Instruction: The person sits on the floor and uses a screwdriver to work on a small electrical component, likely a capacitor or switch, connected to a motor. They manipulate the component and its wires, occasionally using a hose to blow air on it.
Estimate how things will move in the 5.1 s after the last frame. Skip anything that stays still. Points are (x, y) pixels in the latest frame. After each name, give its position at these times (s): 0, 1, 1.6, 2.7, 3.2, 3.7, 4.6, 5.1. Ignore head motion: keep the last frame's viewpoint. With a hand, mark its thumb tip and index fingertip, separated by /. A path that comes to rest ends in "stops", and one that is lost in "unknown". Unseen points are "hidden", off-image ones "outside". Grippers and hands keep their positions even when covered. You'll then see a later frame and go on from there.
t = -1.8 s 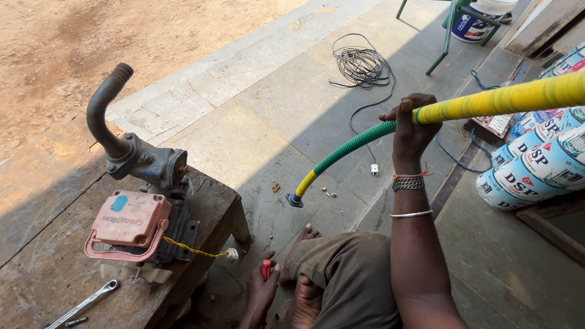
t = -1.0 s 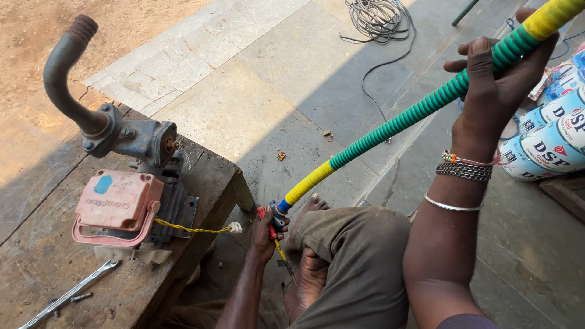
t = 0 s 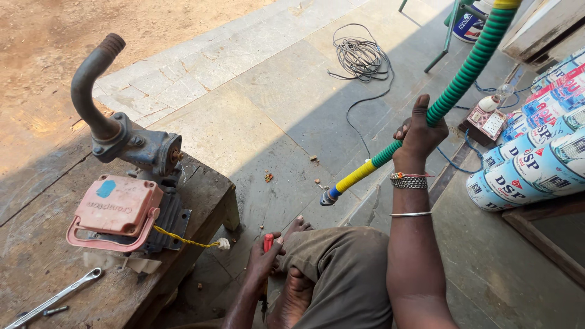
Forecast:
green and yellow ribbed hose: (454, 91) (452, 89) (392, 83) (279, 106) (286, 109) (235, 43) outside outside
red-handled screwdriver: (268, 249) (263, 229) (317, 235) (435, 258) (357, 232) (351, 230) (343, 227) (332, 249)
left hand: (281, 239)/(280, 234) (277, 220)/(265, 218) (333, 237)/(328, 235) (309, 130)/(294, 110) (334, 156)/(295, 143) (357, 173)/(310, 141) (375, 179)/(343, 128) (329, 72)/outside
right hand: (421, 94)/(417, 114) (421, 103)/(412, 106) (395, 107)/(379, 101) (455, 287)/(485, 278) (347, 224)/(364, 217) (395, 224)/(388, 191) (358, 228)/(334, 216) (379, 269)/(364, 266)

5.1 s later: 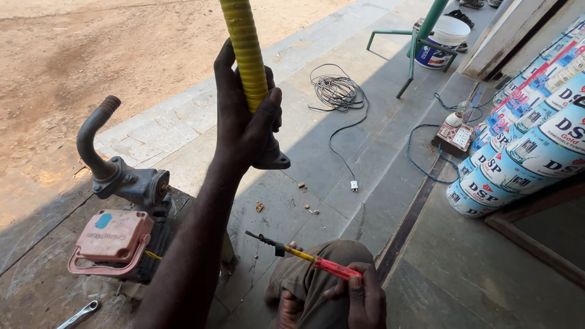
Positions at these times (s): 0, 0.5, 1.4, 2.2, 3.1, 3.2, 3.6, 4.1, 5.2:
green and yellow ribbed hose: (243, 41) (250, 107) (298, 143) (372, 158) (332, 221) stops
red-handled screwdriver: (313, 260) (363, 189) (324, 172) (347, 198) (388, 230) (376, 216) (319, 231) (205, 262) (6, 317)
oval valve plate with brass center: (163, 186) (163, 186) (163, 186) (163, 186) (163, 186) (163, 186) (163, 186) (163, 186) (175, 169)
water pump with pink cover and bent pipe: (128, 219) (128, 219) (128, 219) (128, 219) (128, 219) (128, 219) (127, 203) (123, 208) (123, 208)
left hand: (275, 95)/(237, 42) (266, 99)/(262, 97) (315, 140)/(311, 137) outside/(265, 295) (138, 238)/(109, 229) (140, 228)/(93, 209) (149, 227)/(105, 204) (200, 292)/(175, 254) (167, 186)/(150, 156)
right hand: (357, 274)/(345, 274) (412, 166)/(396, 162) (301, 170)/(308, 153) (359, 150)/(366, 155) (394, 195)/(398, 195) (371, 205)/(377, 205) (362, 224)/(370, 225) (219, 234)/(221, 230) (165, 188)/(178, 152)

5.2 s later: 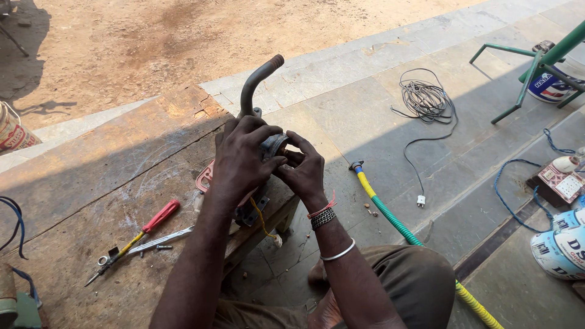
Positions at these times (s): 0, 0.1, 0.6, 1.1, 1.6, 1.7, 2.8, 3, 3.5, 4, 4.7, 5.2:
oval valve plate with brass center: (282, 148) (283, 149) (286, 158) (302, 167) (296, 179) (299, 189) (327, 175) (332, 175) (337, 181) (340, 183) (343, 176) (347, 178)
left hand: (284, 163)/(277, 132) (286, 167)/(281, 134) (265, 163)/(276, 143) (256, 152)/(268, 138) (251, 149)/(257, 139) (251, 149)/(257, 140) (322, 194)/(315, 176) (326, 192)/(317, 173) (329, 195)/(324, 176) (330, 190)/(330, 175) stops
right hand: (271, 164)/(288, 133) (271, 163)/(288, 131) (274, 170)/(286, 138) (294, 184)/(305, 149) (290, 198)/(297, 167) (291, 201)/(296, 170) (331, 189)/(333, 177) (334, 190)/(339, 180) (338, 196)/(338, 168) (345, 197)/(351, 183) (339, 191)/(348, 171) (341, 195)/(350, 170)

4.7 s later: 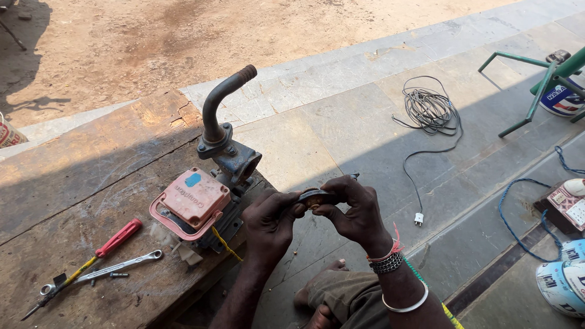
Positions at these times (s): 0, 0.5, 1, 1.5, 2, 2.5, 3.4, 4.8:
oval valve plate with brass center: (314, 198) (317, 201) (314, 206) (312, 206) (307, 202) (307, 212) (319, 218) hidden
left hand: (301, 205)/(300, 195) (303, 206)/(302, 197) (297, 206)/(296, 200) (302, 210)/(298, 206) (302, 209)/(296, 193) (308, 214)/(301, 201) (309, 224)/(313, 199) unknown
right hand: (314, 212)/(324, 190) (315, 216)/(326, 189) (317, 218)/(313, 195) (321, 210)/(313, 196) (317, 208)/(316, 188) (324, 204)/(316, 195) (321, 196)/(318, 203) (313, 220)/(315, 213)

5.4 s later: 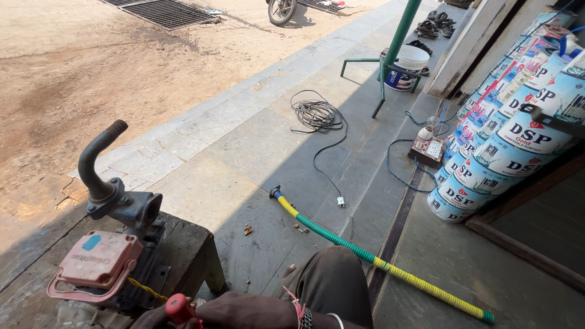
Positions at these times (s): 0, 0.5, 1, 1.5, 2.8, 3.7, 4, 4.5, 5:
red-handled screwdriver: (179, 310) (265, 223) (266, 218) (268, 219) (273, 216) (276, 216) (275, 215) (272, 217) (278, 216)
oval valve plate with brass center: hidden (210, 274) (212, 251) (210, 244) (207, 233) (215, 237) (222, 241) (229, 246) (219, 239)
left hand: (218, 297)/(207, 275) (209, 276)/(197, 262) (220, 253)/(202, 236) (219, 245)/(202, 227) (218, 238)/(201, 214) (230, 241)/(221, 224) (238, 246)/(231, 230) (238, 251)/(236, 235) (234, 245)/(227, 223)
right hand: outside/(192, 321) (261, 229)/(250, 230) (267, 219)/(261, 217) (267, 219)/(262, 218) (274, 218)/(269, 217) (275, 219)/(270, 217) (272, 222)/(267, 219) (274, 218)/(269, 218) (275, 218)/(271, 217)

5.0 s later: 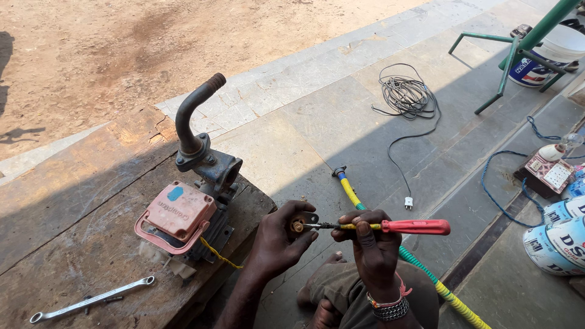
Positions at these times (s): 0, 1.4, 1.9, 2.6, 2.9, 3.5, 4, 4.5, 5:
red-handled screwdriver: (376, 227) (371, 223) (355, 249) (363, 231) (346, 233) (361, 233) (373, 215) (330, 224) (330, 229)
oval valve plate with brass center: (300, 224) (295, 216) (292, 214) (289, 226) (270, 218) (282, 225) (290, 227) (308, 231) (300, 234)
left hand: (314, 235)/(311, 210) (307, 229)/(299, 194) (310, 225)/(298, 195) (292, 235)/(285, 210) (269, 224)/(269, 203) (278, 215)/(292, 213) (270, 209)/(300, 215) (288, 220)/(312, 221) (281, 225)/(306, 223)
right hand: (365, 222)/(360, 219) (361, 219)/(355, 216) (335, 237)/(336, 232) (349, 224)/(344, 224) (336, 227)/(332, 226) (348, 230)/(344, 228) (355, 218)/(348, 216) (307, 241)/(310, 211) (315, 233)/(309, 214)

